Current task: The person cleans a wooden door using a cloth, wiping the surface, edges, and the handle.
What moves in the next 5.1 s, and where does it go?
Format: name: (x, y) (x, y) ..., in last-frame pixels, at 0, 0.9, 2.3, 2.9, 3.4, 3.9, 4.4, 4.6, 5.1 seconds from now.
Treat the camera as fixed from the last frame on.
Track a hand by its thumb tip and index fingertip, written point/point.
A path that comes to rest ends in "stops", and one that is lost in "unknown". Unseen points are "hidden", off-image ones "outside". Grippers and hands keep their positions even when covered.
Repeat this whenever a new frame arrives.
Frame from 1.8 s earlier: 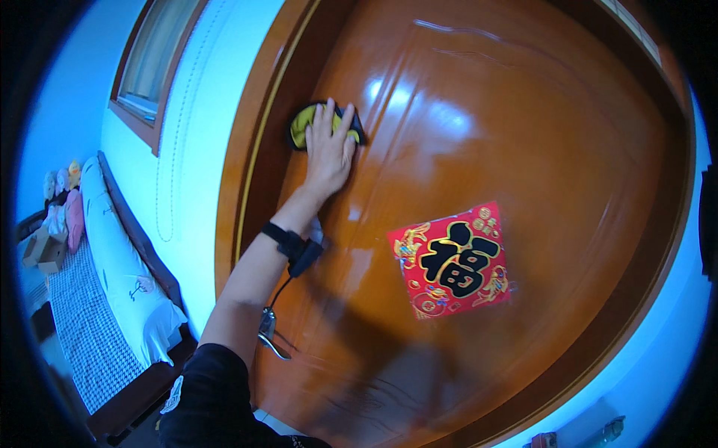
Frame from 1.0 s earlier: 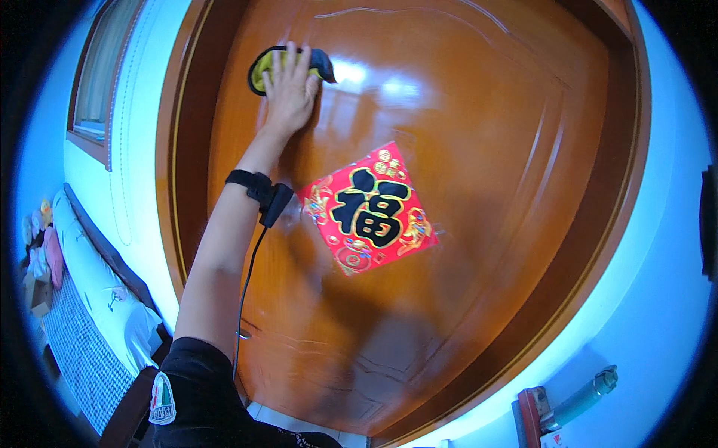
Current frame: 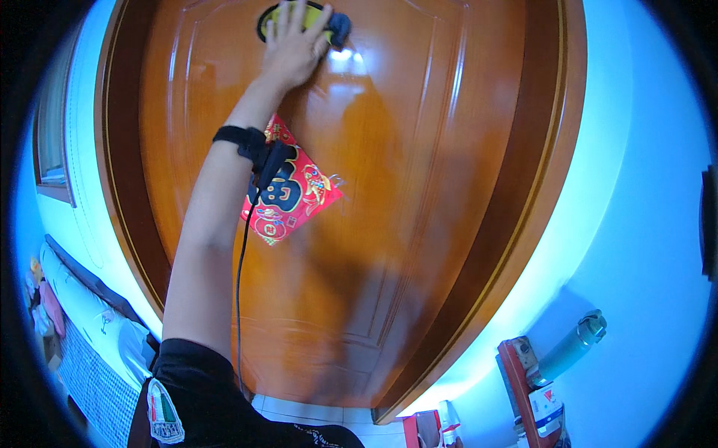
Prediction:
yellow and dark gray cloth: (303, 25) (352, 14) (458, 78) (452, 39) (436, 223) (471, 57) (518, 65) (503, 111) (481, 165)
left hand: (325, 38)/(329, 6) (356, 28)/outside (461, 98)/(478, 76) (460, 60)/(472, 36) (421, 233)/(444, 235) (475, 56)/(475, 25) (519, 63)/(522, 39) (503, 126)/(519, 103) (466, 177)/(496, 166)
right hand: (449, 447)/(457, 438) (453, 447)/(460, 440) outside outside outside outside outside outside outside

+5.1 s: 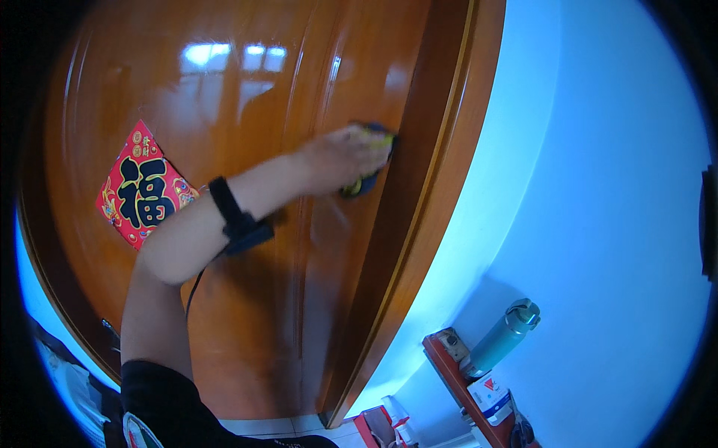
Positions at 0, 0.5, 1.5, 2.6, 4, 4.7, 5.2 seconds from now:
yellow and dark gray cloth: (368, 158) (414, 15) (396, 163) (366, 155) (427, 61) (453, 44) (495, 74)
left hand: (352, 173)/(386, 158) (408, 5)/outside (406, 181)/(400, 143) (352, 171)/(383, 150) (446, 64)/(433, 31) (467, 59)/(473, 20) (504, 73)/(514, 46)

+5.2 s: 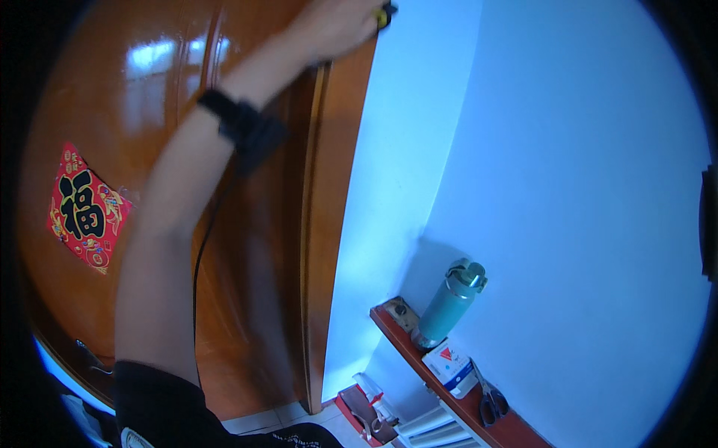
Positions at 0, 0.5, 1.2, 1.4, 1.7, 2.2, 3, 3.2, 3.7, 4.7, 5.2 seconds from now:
yellow and dark gray cloth: (380, 15) (311, 247) (341, 62) (320, 171) (301, 267) (309, 47) (291, 268) (288, 175) (288, 96) (264, 38) (239, 238)
left hand: (388, 10)/outside (314, 261)/(331, 243) (343, 88)/(368, 60) (323, 194)/(342, 172) (309, 281)/(309, 254) (330, 66)/(324, 26) (310, 286)/(295, 256) (300, 181)/(289, 146) (293, 101)/(292, 73) (264, 52)/(286, 18) (236, 250)/(251, 230)
right hand: outside outside outside outside outside outside/(414, 446) outside/(410, 444) outside/(412, 446) outside/(412, 443) (401, 444)/(403, 440) (387, 443)/(388, 439)

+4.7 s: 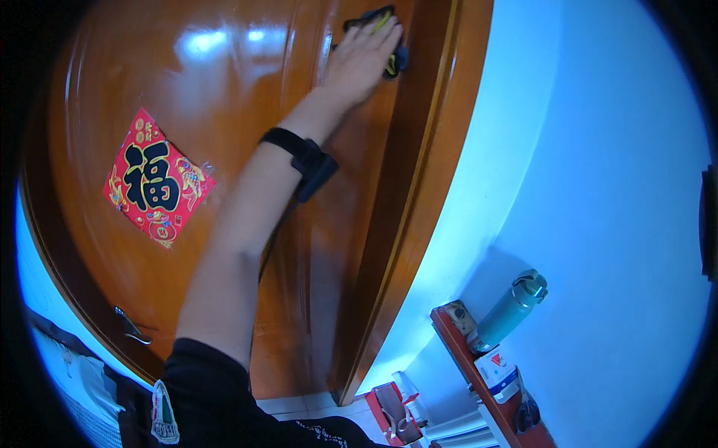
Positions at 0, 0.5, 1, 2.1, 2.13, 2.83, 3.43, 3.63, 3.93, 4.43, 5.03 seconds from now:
yellow and dark gray cloth: (377, 41) (332, 227) (312, 169) (322, 238) (321, 217) (278, 242) (225, 97) (164, 54) (192, 77) (165, 107) (150, 129)
left hand: (376, 55)/(399, 26) (326, 238)/(345, 221) (293, 184)/(325, 163) (313, 250)/(327, 240) (309, 229)/(325, 218) (271, 260)/(291, 244) (222, 126)/(249, 83) (171, 75)/(179, 34) (197, 100)/(208, 58) (170, 138)/(184, 92) (160, 149)/(158, 104)
right hand: (428, 447)/(431, 443) (415, 443)/(417, 440) outside/(415, 445) (401, 439)/(404, 435) (402, 438)/(404, 435) (398, 428)/(400, 425) (396, 426)/(398, 421) (397, 425)/(398, 420) (397, 423)/(399, 420) (393, 417)/(396, 410) (351, 359)/(350, 350)

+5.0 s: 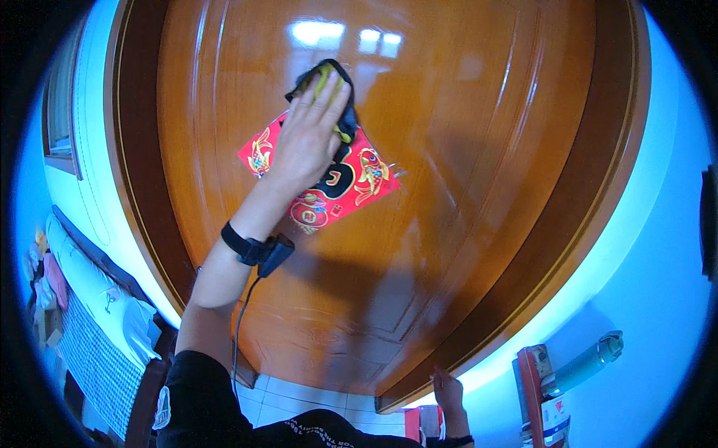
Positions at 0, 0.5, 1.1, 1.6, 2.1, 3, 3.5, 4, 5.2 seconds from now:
yellow and dark gray cloth: (325, 103) (384, 264) (473, 202) (356, 302) (371, 231) (329, 255) (262, 217) (264, 274) (239, 113)
left hand: (331, 129)/(345, 80) (377, 289)/(402, 261) (224, 317)/(229, 303) (161, 361)/(164, 347) (169, 339)/(175, 328) (148, 313)/(157, 306) (135, 313)/(143, 306) (132, 308)/(140, 301) (128, 302)/(136, 296)
right hand: (435, 376)/(436, 368) (394, 316)/(388, 301) (451, 228)/(466, 195) (359, 313)/(345, 301) (365, 252)/(352, 233) (325, 275)/(316, 255) (265, 242)/(254, 220) (266, 287)/(253, 271) (250, 130)/(233, 107)

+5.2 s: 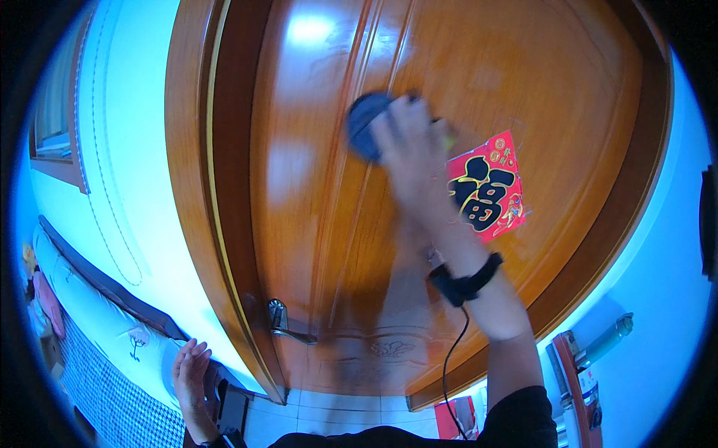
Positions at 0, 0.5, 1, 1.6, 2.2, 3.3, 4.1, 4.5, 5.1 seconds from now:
yellow and dark gray cloth: (393, 128) (375, 150) (468, 57) (336, 174) outside outside (294, 261) (302, 73) (294, 278)
left hand: (187, 351)/(194, 340) (182, 351)/(189, 339) (112, 375)/(115, 356) (105, 386)/(108, 370) (117, 399)/(119, 383) (126, 407)/(123, 390) (127, 395)/(126, 377) unknown
right hand: (403, 151)/(389, 120) (370, 179)/(367, 143) (452, 72)/(447, 37) (348, 198)/(321, 177) outside outside (300, 270)/(279, 257) (284, 102)/(273, 77) (304, 287)/(286, 274)

